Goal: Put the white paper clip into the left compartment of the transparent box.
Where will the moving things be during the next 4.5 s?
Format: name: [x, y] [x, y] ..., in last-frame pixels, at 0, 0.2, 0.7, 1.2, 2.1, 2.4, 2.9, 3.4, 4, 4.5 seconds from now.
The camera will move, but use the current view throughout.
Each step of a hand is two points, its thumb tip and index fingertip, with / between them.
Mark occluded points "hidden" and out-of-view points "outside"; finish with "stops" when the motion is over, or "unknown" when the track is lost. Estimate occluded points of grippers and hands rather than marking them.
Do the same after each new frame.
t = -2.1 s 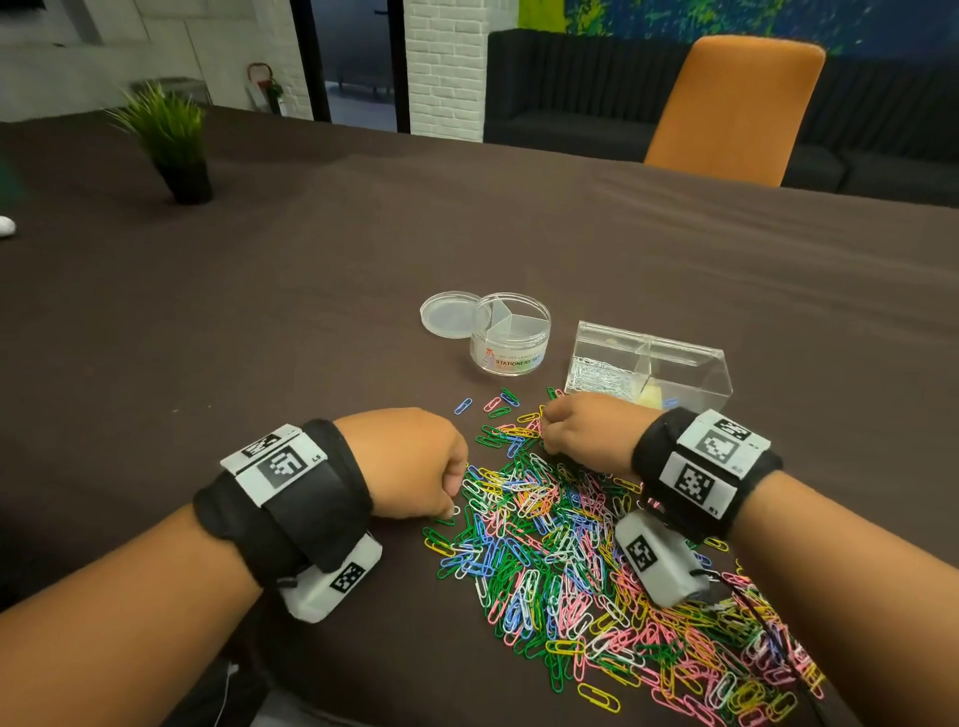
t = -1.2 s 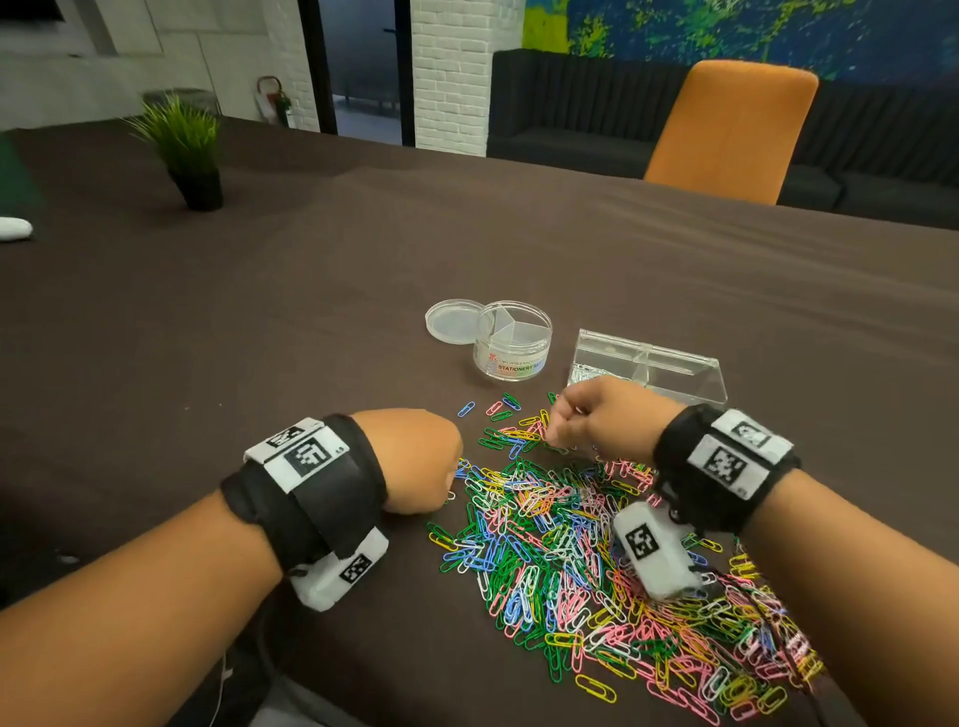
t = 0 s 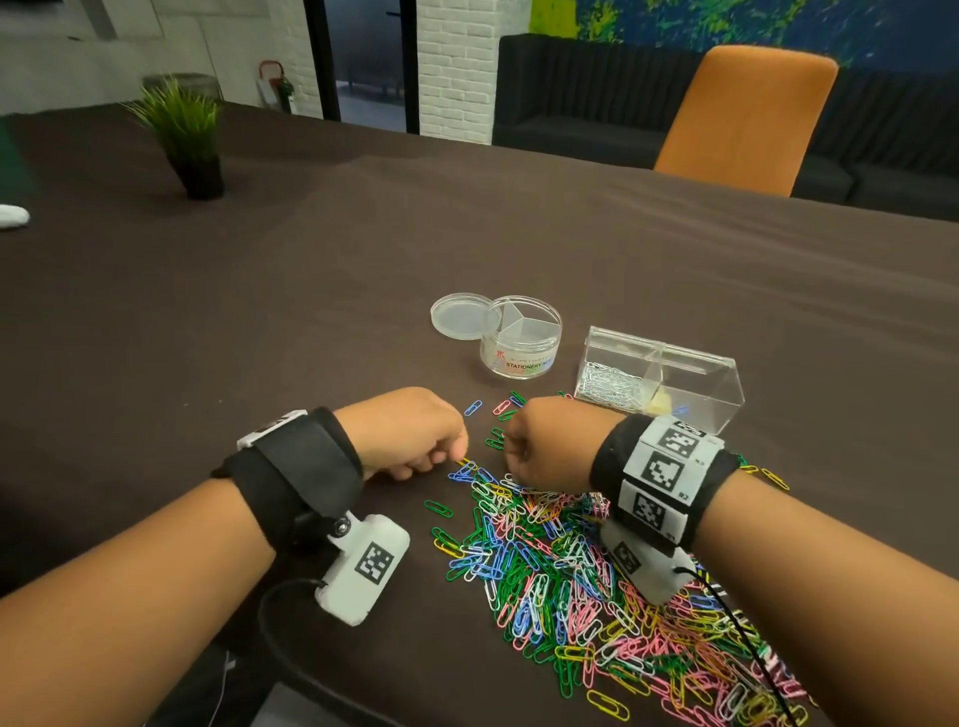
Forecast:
white paper clip: hidden hidden hidden [470, 453] [553, 392] hidden hidden hidden hidden hidden
white paper clip: hidden hidden hidden hidden hidden hidden hidden [660, 527] [674, 491] hidden
left hand: [446, 447]/[458, 461] [470, 457]/[464, 472] [478, 480]/[477, 476] [465, 448]/[455, 452] [556, 384]/[555, 374] [629, 315]/[656, 322] [647, 372]/[665, 375] [664, 530]/[666, 518] [663, 495]/[693, 499] [605, 485]/[605, 480]
right hand: [512, 449]/[523, 457] [524, 465]/[531, 468] [516, 462]/[523, 458] [498, 463]/[520, 470] [650, 316]/[620, 317] [704, 332]/[680, 334] [848, 619]/[821, 601] [783, 601]/[788, 597] [801, 580]/[799, 562] [663, 520]/[683, 521]

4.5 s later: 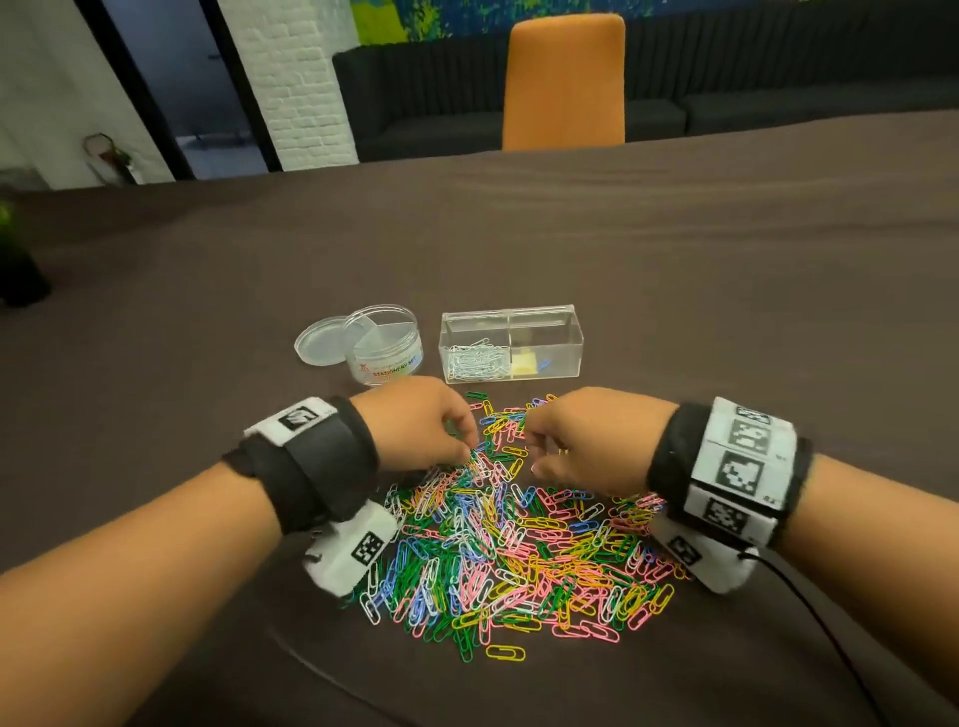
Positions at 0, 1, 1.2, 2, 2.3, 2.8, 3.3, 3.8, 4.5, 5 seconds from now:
left hand: [475, 456]/[475, 451] [472, 460]/[467, 464] [462, 435]/[451, 437] [425, 441]/[427, 439] [458, 443]/[450, 441] [458, 446]/[460, 438] [440, 428]/[438, 433] [457, 311]/[459, 317] [412, 316]/[425, 306] [386, 487]/[375, 480]
right hand: [527, 469]/[545, 463] [526, 487]/[541, 482] [522, 454]/[543, 456] [492, 430]/[491, 433] [465, 461]/[485, 449] [468, 432]/[483, 435] [477, 418]/[474, 425] [465, 452]/[468, 457] [461, 313]/[456, 304] [478, 455]/[481, 463]

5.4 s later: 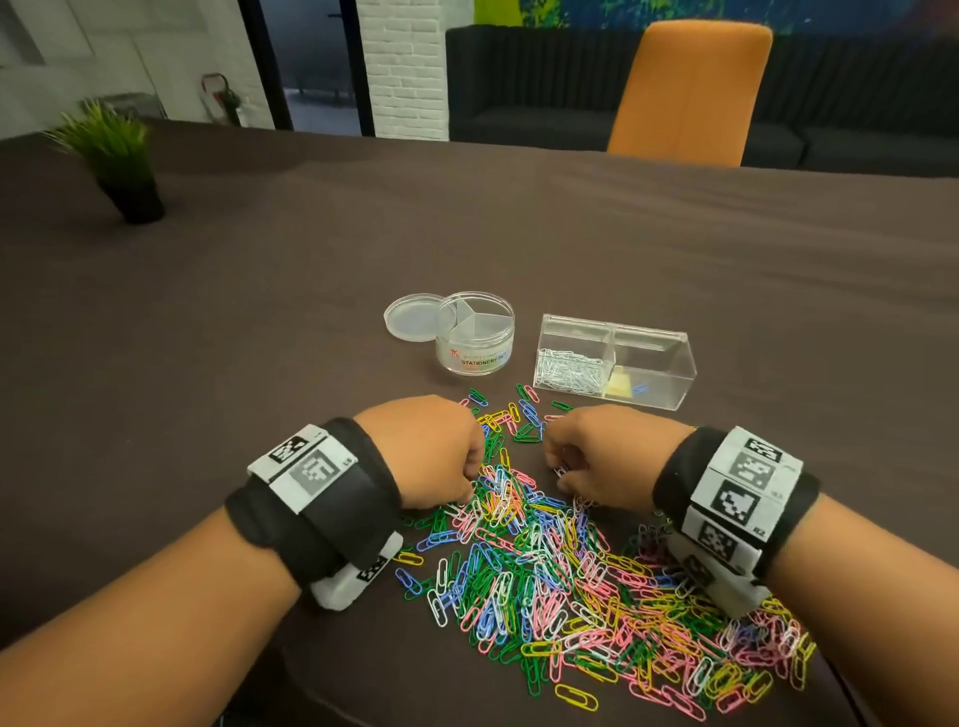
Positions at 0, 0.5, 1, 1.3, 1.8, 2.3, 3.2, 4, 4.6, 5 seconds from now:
left hand: [478, 487]/[477, 473] [440, 469]/[443, 456] [461, 510]/[459, 496] [464, 510]/[440, 504] [451, 450]/[461, 460] [460, 511]/[452, 504] [468, 349]/[458, 326] [567, 357]/[587, 361] [473, 459]/[469, 444] [487, 474]/[478, 461]
right hand: [559, 479]/[554, 468] [564, 476]/[562, 473] [504, 466]/[494, 462] [495, 480]/[496, 476] [523, 446]/[504, 435] [501, 487]/[498, 475] [606, 301]/[595, 297] [591, 486]/[578, 482] [605, 463]/[598, 456] [584, 475]/[579, 455]

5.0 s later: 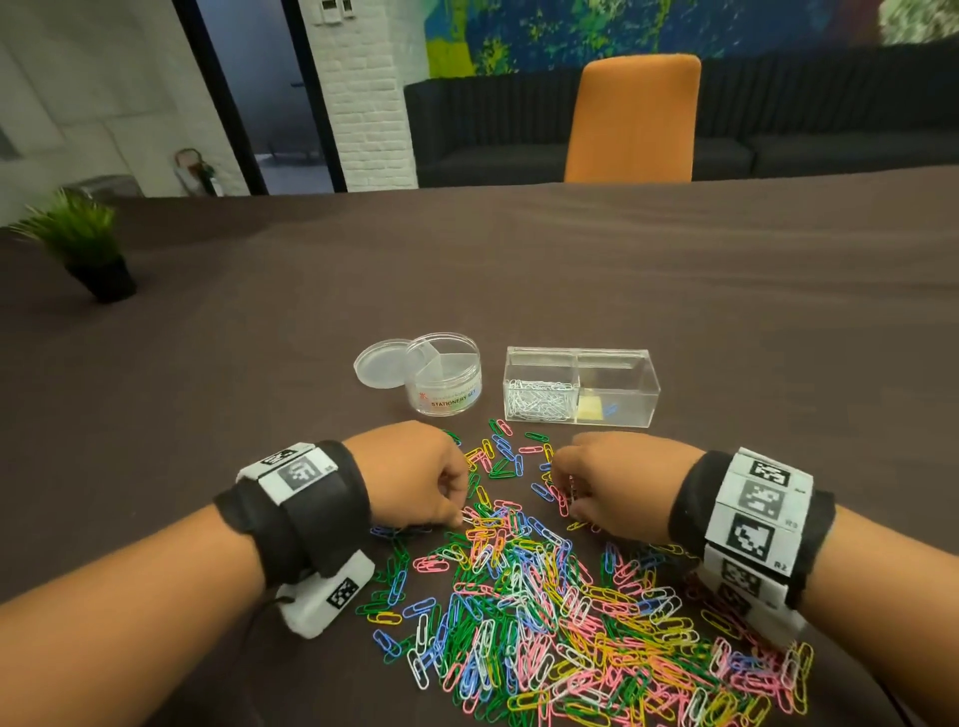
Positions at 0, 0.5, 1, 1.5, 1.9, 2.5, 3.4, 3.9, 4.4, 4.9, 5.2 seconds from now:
left hand: [464, 517]/[455, 504] [451, 450]/[458, 420] [444, 518]/[486, 507] [456, 502]/[490, 500] [482, 506]/[492, 504] [460, 491]/[455, 496] [486, 553]/[463, 540] [467, 519]/[460, 509] [456, 464]/[450, 445] [510, 346]/[518, 346] [514, 339]/[549, 327]
right hand: [562, 506]/[555, 486] [572, 507]/[578, 494] [529, 511]/[506, 499] [536, 523]/[505, 496] [546, 521]/[546, 514] [578, 521]/[584, 527] [519, 518]/[519, 519] [533, 509]/[539, 516] [536, 516]/[546, 523] [554, 351]/[562, 350] [540, 349]/[536, 344]

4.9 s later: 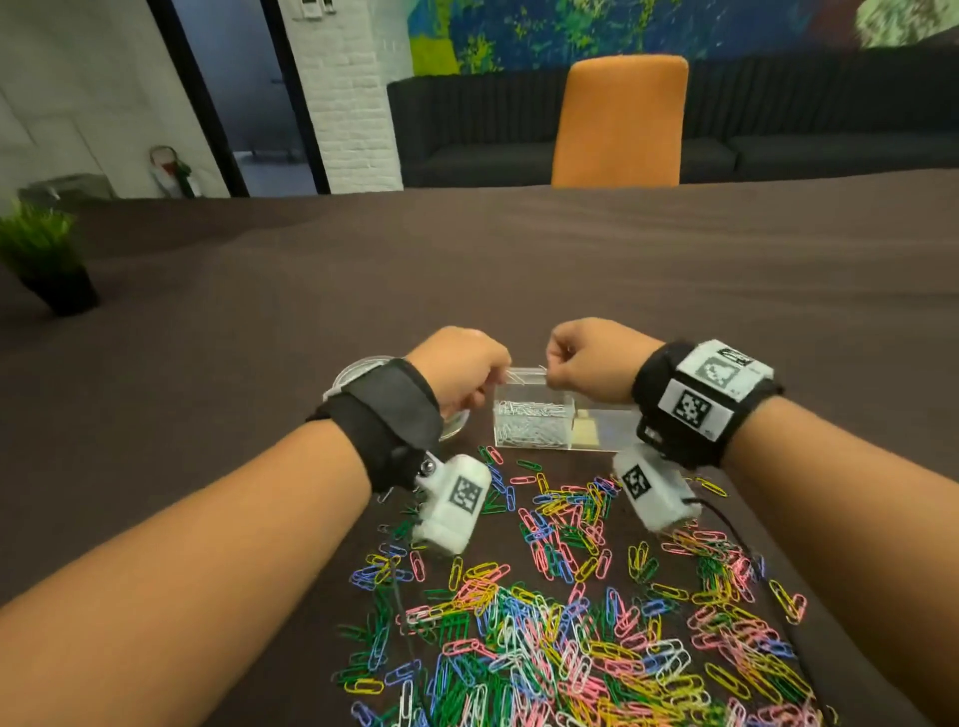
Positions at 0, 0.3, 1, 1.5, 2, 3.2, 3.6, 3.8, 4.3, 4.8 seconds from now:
left hand: [501, 371]/[509, 372] [505, 364]/[542, 350] [445, 626]/[429, 599] [404, 598]/[405, 578] [395, 552]/[402, 549] [411, 533]/[430, 499] [421, 519]/[443, 528] [471, 542]/[499, 554] [516, 578]/[506, 584] [507, 596]/[491, 590]
right hand: [547, 376]/[556, 375] [533, 373]/[528, 367] [484, 592]/[481, 591] [503, 548]/[503, 544] [532, 575]/[523, 579] [527, 547]/[525, 559] [524, 587]/[541, 597] [577, 545]/[552, 555] [567, 549]/[565, 561] [560, 549]/[554, 554]

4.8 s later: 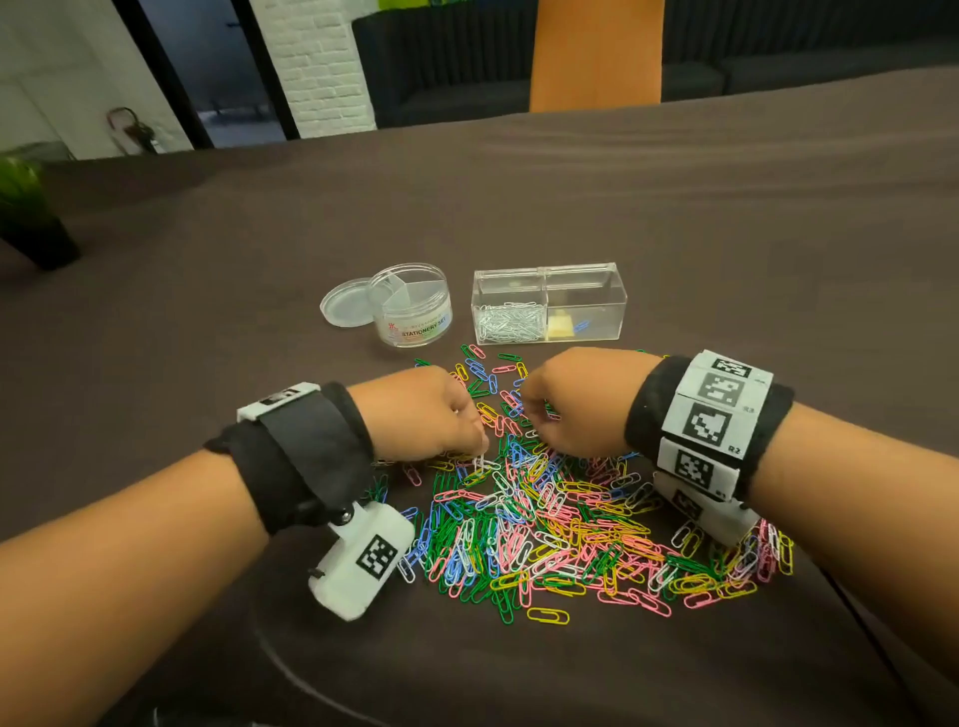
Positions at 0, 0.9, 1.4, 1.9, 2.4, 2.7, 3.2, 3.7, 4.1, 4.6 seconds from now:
white paper clip: [406, 570] [406, 570] [406, 570] [406, 570] [406, 570] [406, 570] [406, 570] [406, 570] [398, 555] [409, 501]
left hand: [489, 450]/[476, 450] [485, 433]/[461, 437] [446, 538]/[440, 528] [402, 501]/[410, 488] [398, 528]/[390, 521] [395, 434]/[377, 450] [479, 243]/[483, 242] [491, 280]/[515, 264] [393, 570]/[398, 536] [404, 517]/[409, 498]
right hand: [535, 409]/[531, 417] [561, 389]/[528, 407] [509, 468]/[510, 472] [495, 479]/[502, 469] [545, 369]/[514, 374] [539, 275]/[524, 281] [569, 278]/[546, 268] [633, 405]/[608, 396] [475, 491]/[464, 496] [507, 454]/[495, 456]

